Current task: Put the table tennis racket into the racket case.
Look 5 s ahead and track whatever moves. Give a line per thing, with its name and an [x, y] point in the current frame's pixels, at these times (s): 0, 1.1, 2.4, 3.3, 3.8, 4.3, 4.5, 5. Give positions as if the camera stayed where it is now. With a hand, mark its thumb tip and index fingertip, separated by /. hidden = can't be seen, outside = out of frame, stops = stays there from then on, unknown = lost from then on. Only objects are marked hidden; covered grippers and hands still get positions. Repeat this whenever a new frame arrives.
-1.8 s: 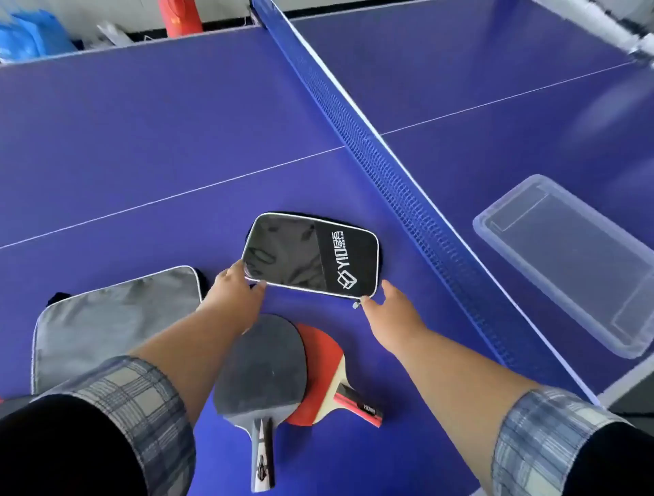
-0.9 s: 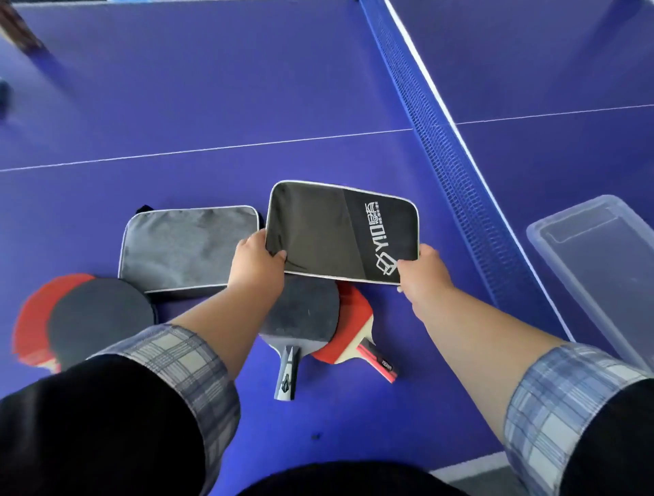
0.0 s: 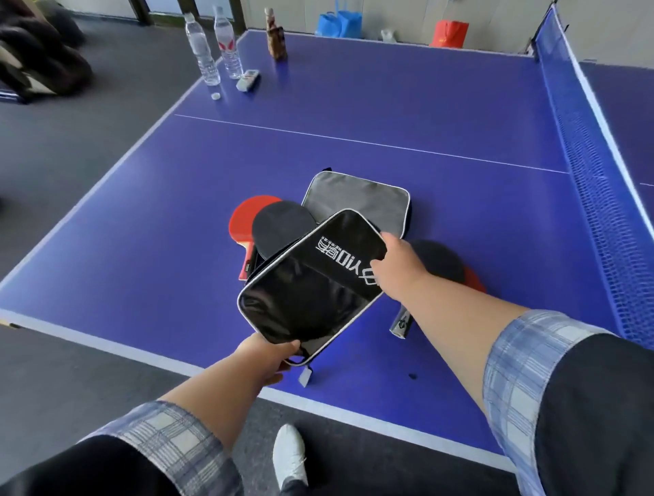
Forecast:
black racket case with clear window: [315, 286] [315, 288] [365, 303] [380, 299] stops
black table tennis racket: [434, 268] [434, 268] [434, 268] [463, 291] [476, 302] [474, 305] [483, 303] [506, 309]
red table tennis racket: [473, 280] [473, 280] [473, 280] [519, 323] [530, 346] [532, 343] [539, 348] [539, 348]
left hand: [298, 342]/[289, 346] [286, 303]/[288, 292] [388, 389]/[401, 322] [499, 345]/[484, 347] [480, 341]/[474, 338] [475, 361]/[464, 358] [490, 355]/[482, 364] [487, 349]/[473, 335]
right hand: [375, 261]/[379, 237] [324, 288]/[355, 286] [441, 318]/[449, 304] [541, 373]/[550, 373] [547, 406]/[554, 403] [528, 376]/[536, 363] [499, 349]/[491, 355] [506, 355]/[498, 355]

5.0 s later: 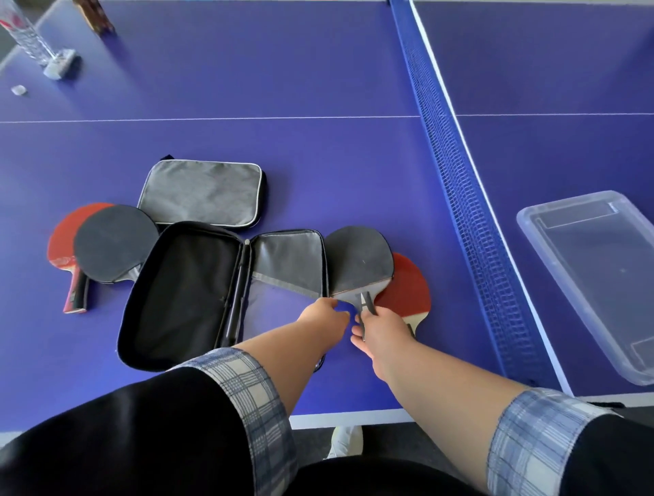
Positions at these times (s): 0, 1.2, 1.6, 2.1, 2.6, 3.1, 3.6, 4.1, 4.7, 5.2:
black racket case with clear window: [230, 297] [230, 297] [230, 297] [230, 297] [230, 297] [230, 297] [230, 297] [230, 297] [223, 302] [189, 306]
black table tennis racket: [359, 268] [81, 273] [70, 270] outside stops
red table tennis racket: [407, 292] [407, 292] [407, 292] [390, 296] [389, 291] [283, 253] [144, 266] [106, 262] [59, 272] [59, 272]
left hand: [341, 314]/[335, 302] [153, 290]/[150, 295] [154, 289]/[141, 285] [308, 306]/[312, 299] [359, 308]/[360, 313] [258, 267]/[255, 263] [157, 272]/[164, 263] [148, 277]/[157, 276] [155, 279]/[147, 275] [180, 300]/[186, 294]
right hand: [359, 315]/[356, 316] [172, 331]/[179, 326] [174, 339]/[195, 328] [391, 340]/[397, 341] [395, 349]/[405, 344] [287, 315]/[299, 312] [171, 324]/[172, 321] [165, 331]/[167, 327] [311, 297]/[315, 309] [204, 284]/[197, 257]

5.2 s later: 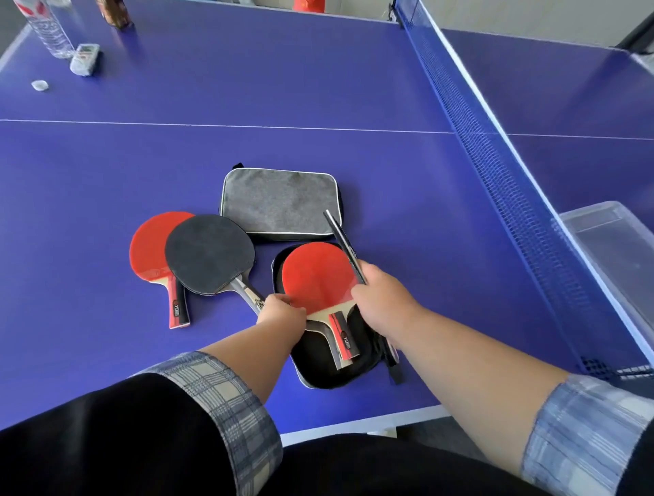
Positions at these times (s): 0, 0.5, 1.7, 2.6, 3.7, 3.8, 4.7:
black racket case with clear window: [337, 312] [329, 301] [406, 282] [402, 270] [403, 275] [403, 275] [411, 282]
left hand: [300, 308]/[296, 302] [277, 314]/[286, 307] [425, 317]/[424, 327] [351, 238]/[359, 241] [328, 296]/[337, 292] [337, 301]/[342, 300] [358, 249]/[353, 257]
right hand: [359, 289]/[339, 265] [303, 319]/[308, 284] [397, 267]/[408, 242] [366, 270]/[377, 242] [365, 271]/[377, 240] [365, 270]/[377, 239] [405, 287]/[401, 253]

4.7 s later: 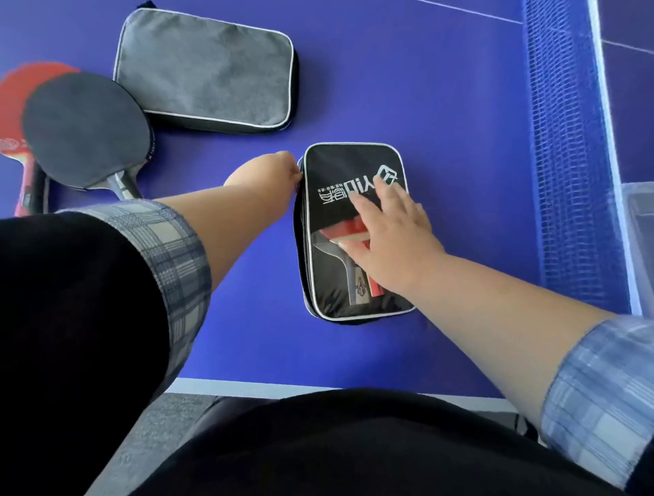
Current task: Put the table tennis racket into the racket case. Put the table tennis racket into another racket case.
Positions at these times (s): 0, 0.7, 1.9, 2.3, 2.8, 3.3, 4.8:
black racket case with clear window: [356, 232] [342, 210] [330, 196] [327, 201] [366, 208] [483, 220] [501, 213]
black table tennis racket: [342, 258] [342, 258] [342, 258] [342, 258] [347, 244] [462, 256] hidden
red table tennis racket: [349, 233] [349, 233] [349, 233] [349, 233] [411, 189] [531, 208] [507, 217]
left hand: [296, 170]/[289, 180] [257, 236]/[261, 239] [357, 302]/[349, 309] [361, 271]/[366, 264] [322, 240]/[344, 232] [459, 258]/[459, 245] [130, 74]/[120, 81]
right hand: [342, 237]/[356, 188] [322, 174]/[332, 144] [316, 163]/[334, 135] [401, 171]/[398, 155] [417, 253]/[414, 217] [551, 268]/[543, 231] [260, 99]/[266, 95]

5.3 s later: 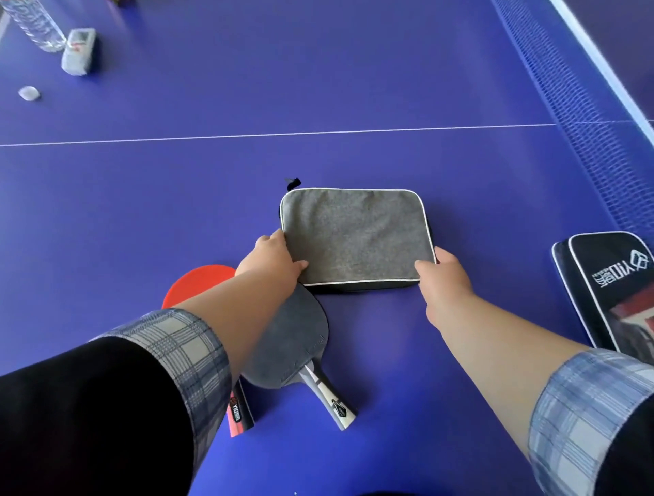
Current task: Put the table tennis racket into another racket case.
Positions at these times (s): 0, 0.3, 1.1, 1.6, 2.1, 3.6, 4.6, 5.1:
gray fabric racket case: [357, 237] [361, 231] [491, 352] [525, 447] [543, 441] [499, 444] [477, 399] [477, 399]
black table tennis racket: [286, 343] [286, 343] [286, 343] [286, 343] [286, 343] [286, 343] [309, 388] [452, 436]
left hand: [303, 259]/[284, 245] [305, 264]/[291, 227] [438, 415]/[410, 382] outside outside/[496, 452] outside/[393, 461] [261, 401]/[278, 415] [391, 447]/[406, 444]
right hand: [425, 274]/[413, 264] [429, 274]/[415, 253] [601, 382]/[572, 337] [598, 416]/[587, 363] [602, 475]/[583, 432] outside/[489, 434] [340, 475]/[358, 490] outside

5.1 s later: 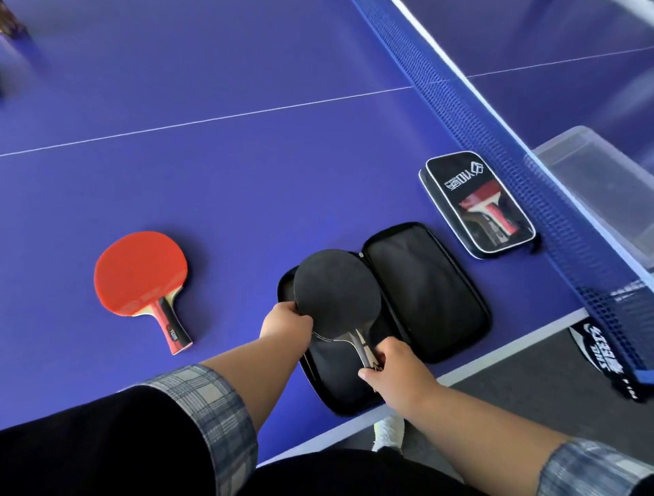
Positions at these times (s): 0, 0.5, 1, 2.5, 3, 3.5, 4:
gray fabric racket case: [388, 312] [388, 312] [388, 312] [388, 312] [388, 312] [388, 312] [371, 283]
black table tennis racket: [338, 300] [339, 306] [315, 277] [315, 299] stops
red table tennis racket: [143, 279] [143, 279] [143, 279] [262, 265] [321, 268] [320, 271] [317, 273]
left hand: [299, 324]/[313, 322] [306, 315]/[286, 296] [288, 289]/[274, 284] [223, 281]/[221, 278] [289, 287]/[288, 286] [291, 292]/[287, 289] [307, 296]/[281, 293]
right hand: [358, 369]/[375, 357] [364, 380]/[380, 360] [337, 345]/[356, 325] [283, 330]/[295, 334] [342, 329]/[354, 332] [344, 318]/[352, 314] [454, 282]/[459, 282]

